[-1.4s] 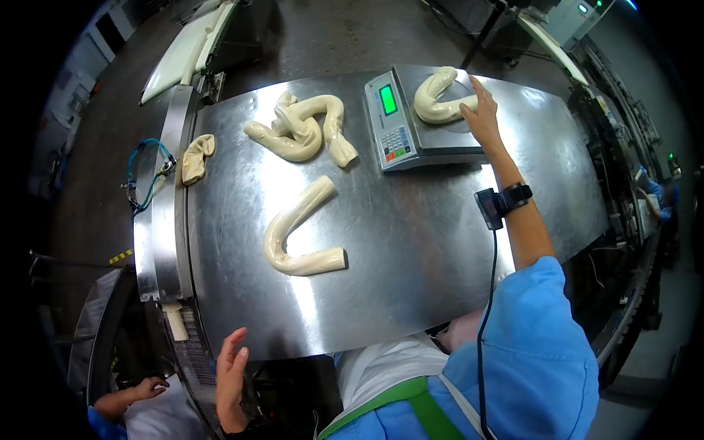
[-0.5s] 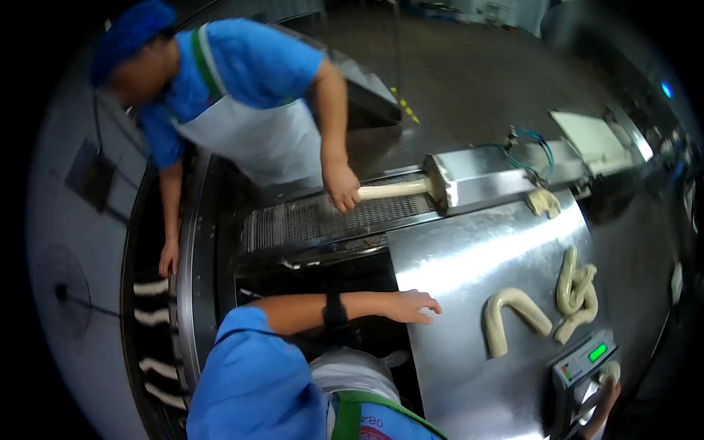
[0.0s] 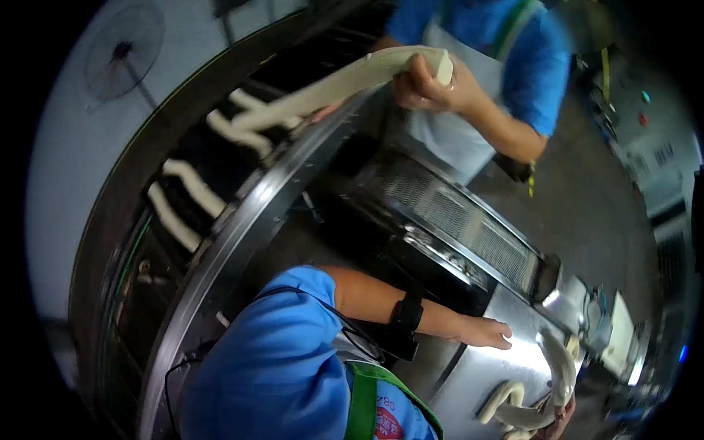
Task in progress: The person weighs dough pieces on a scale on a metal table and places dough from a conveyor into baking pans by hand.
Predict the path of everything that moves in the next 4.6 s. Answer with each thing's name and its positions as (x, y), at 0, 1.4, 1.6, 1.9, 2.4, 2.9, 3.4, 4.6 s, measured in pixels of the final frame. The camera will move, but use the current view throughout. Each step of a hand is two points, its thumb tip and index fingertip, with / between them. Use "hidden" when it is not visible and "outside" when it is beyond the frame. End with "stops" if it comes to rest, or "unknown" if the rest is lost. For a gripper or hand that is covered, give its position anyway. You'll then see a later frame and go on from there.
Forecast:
long dough log with a ragged end: (562, 379) (425, 280) (460, 322) (493, 369) stops
thick glossy dough log: (507, 390) (507, 390) (507, 390) (507, 390) (519, 408) (523, 429) (526, 430) outside
left hand: (511, 345)/(508, 337) (358, 259)/(372, 247) (418, 302)/(429, 294) (471, 360)/(488, 350) (492, 420)/(509, 422) outside/(506, 437) (521, 432)/(517, 427) (540, 378)/(538, 375)
right hand: (566, 405)/(573, 387) (447, 319)/(439, 262) (488, 362)/(490, 311) (491, 385)/(504, 385) (497, 427)/(505, 424) (523, 434)/(523, 436) (535, 432)/(529, 434) outside

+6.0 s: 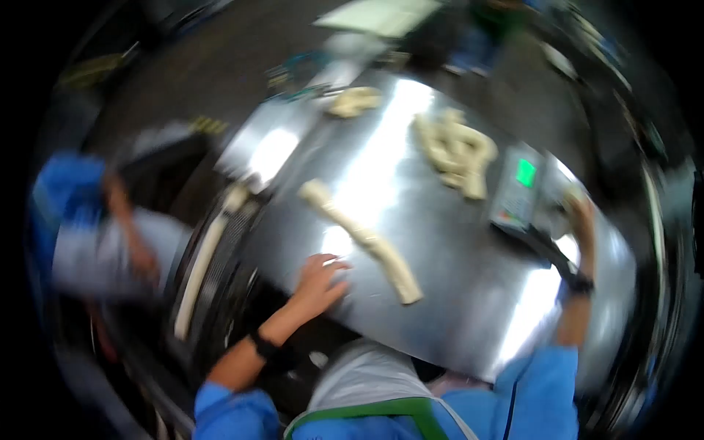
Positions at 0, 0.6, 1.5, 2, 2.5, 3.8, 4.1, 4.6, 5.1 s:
long dough log with a ragged end: (365, 236) (365, 236) (365, 236) (365, 236) (365, 236) (365, 236) (365, 236) (341, 236) (339, 248)
thick glossy dough log: (573, 200) (235, 262) (114, 380) (141, 325) (370, 244) (357, 238) stops
smooth pale dough log: hidden hidden hidden (548, 252) (548, 252) (371, 195) (371, 223) (376, 228) (368, 226)
left hand: (346, 283)/(347, 268) (224, 365)/(228, 344) (147, 410)/(142, 407) (148, 407)/(146, 405) (152, 425)/(151, 423) (237, 327)/(236, 314) (227, 342)/(226, 332) (228, 352)/(228, 343) (226, 354)/(227, 344)
right hand: (568, 203)/(562, 194) (219, 373)/(217, 306) (112, 413)/(112, 397) (123, 371)/(126, 335) (348, 288)/(343, 267) (395, 221)/(403, 196) (397, 258)/(391, 237) (288, 206)/(288, 203) (344, 198)/(361, 176)

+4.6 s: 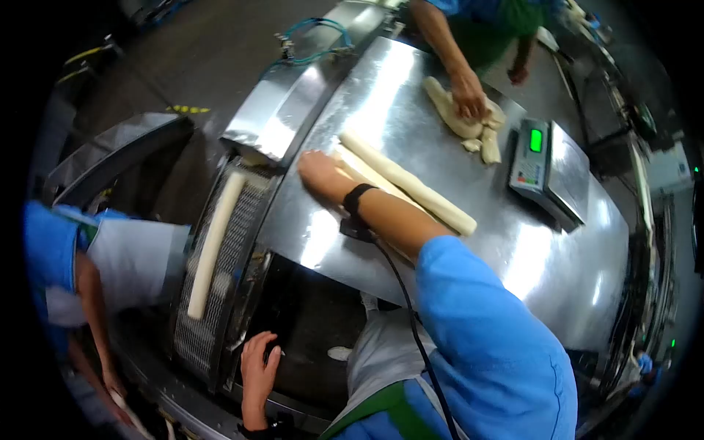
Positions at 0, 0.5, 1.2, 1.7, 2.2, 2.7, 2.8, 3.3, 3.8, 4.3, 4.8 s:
long dough log with a ragged end: (368, 199) (369, 212) (369, 212) (369, 212) (356, 236) (127, 402) (120, 422) outside (166, 429) (146, 429) (108, 381)
smooth pale dough log: (408, 185) (400, 183) (374, 208) stops
left hand: (277, 350)/(272, 339) (276, 352)/(273, 341) (257, 379)/(254, 368) (229, 420)/(225, 412) outside outside outside outside (178, 420)/(182, 420) (173, 429)/(170, 433) (171, 400)/(176, 403)
right hand: (311, 173)/(310, 171) (371, 158)/(384, 135) (404, 258)/(392, 226) (406, 255)/(405, 220) (376, 267)/(386, 233) (114, 413)/(109, 377) unknown

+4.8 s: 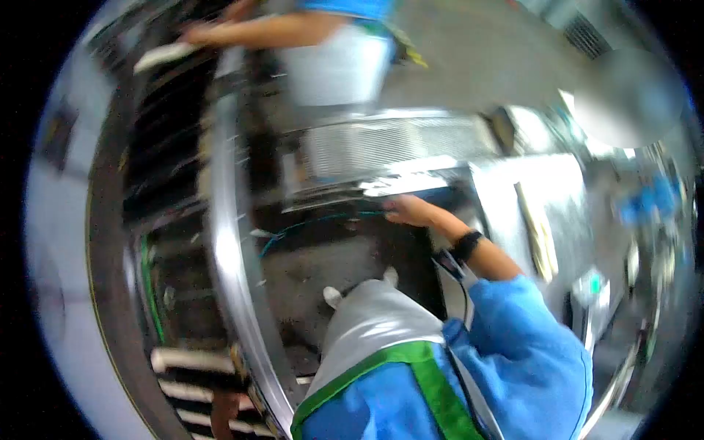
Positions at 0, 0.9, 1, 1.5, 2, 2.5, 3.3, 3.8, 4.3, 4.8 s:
thick glossy dough log: (535, 233) (530, 234) (528, 233) (552, 234) (561, 175) (115, 38) (157, 108) stops
smooth pale dough log: (544, 231) (543, 230) (540, 229) (563, 233) (572, 166) (167, 4) (161, 67) (163, 85) (174, 93) (175, 98)
left hand: (231, 390)/(229, 389) (440, 232)/(433, 221) (437, 233)/(430, 223) (358, 246)/(354, 233) (300, 244)/(298, 231) (180, 276)/(181, 261) (177, 135)/(177, 132) (192, 130)/(169, 134) (181, 149)/(168, 170) (184, 153)/(172, 162)
right hand: (388, 218)/(386, 208) (532, 272)/(540, 256) (528, 272)/(537, 258) (563, 251)/(559, 248) (606, 171)/(595, 160) outside (247, 84)/(247, 82) (202, 95)/(194, 92) (204, 100)/(185, 102) (213, 96)/(195, 98)

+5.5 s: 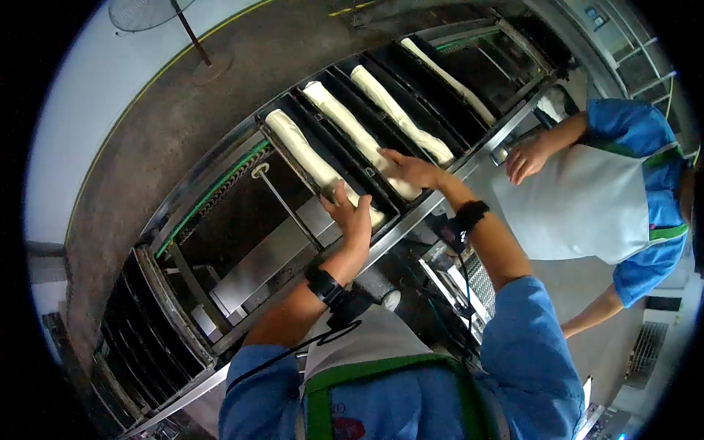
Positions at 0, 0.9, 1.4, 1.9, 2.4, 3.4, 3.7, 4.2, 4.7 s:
thick glossy dough log: (357, 136) (366, 141) (378, 147) (353, 156) stops
smooth pale dough log: (399, 115) (407, 113) (433, 128) (401, 124) (387, 127) hidden hidden hidden (417, 263)
smooth cylindrical dough log: hidden hidden hidden hidden hidden (567, 328) (567, 328) (567, 328) (557, 309)
left hand: (368, 194)/(340, 180) (361, 198)/(340, 183) (395, 153)/(402, 136) (386, 91)/(382, 88) (383, 86)/(377, 81) (570, 293)/(569, 287) (573, 312)/(573, 305) (579, 313)/(578, 301) (511, 266)/(507, 252)
right hand: (385, 174)/(380, 154) (426, 154)/(433, 148) (513, 293)/(515, 284) (532, 285)/(533, 274) (557, 266)/(556, 259) (551, 365)/(560, 365) (548, 388)/(553, 394) (561, 363)/(573, 359) (564, 333)/(571, 323)

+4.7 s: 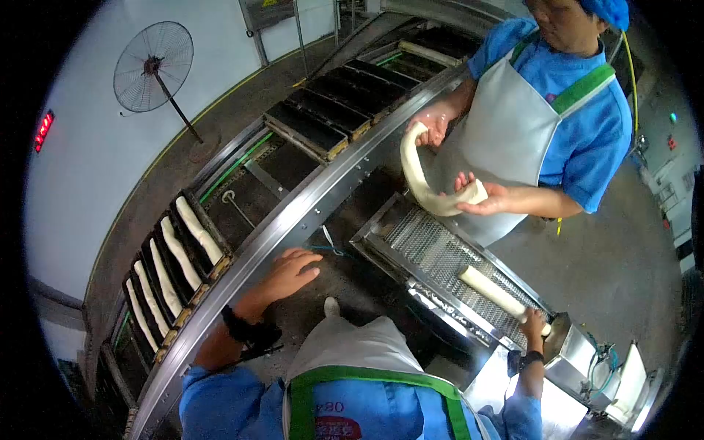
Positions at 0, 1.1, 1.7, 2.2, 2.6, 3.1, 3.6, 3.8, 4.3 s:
smooth cylindrical dough log: (502, 298) (462, 247) (473, 243) (472, 254) (471, 249) (450, 216) (400, 66) (386, 28) (359, 86)
left hand: (315, 274)/(317, 259) (329, 222)/(337, 212) (328, 223)/(335, 210) (344, 230)/(350, 217) (346, 230)/(353, 218) (343, 190)/(348, 166) (310, 119)/(310, 109) (305, 112)/(305, 103) (340, 97)/(325, 99)
right hand: (520, 325)/(527, 310) (468, 258)/(473, 248) (478, 250)/(483, 247) (475, 263)/(479, 257) (470, 256)/(475, 252) (443, 213)/(451, 211) (396, 56)/(400, 57) (381, 23)/(387, 25) (385, 100)/(386, 99)

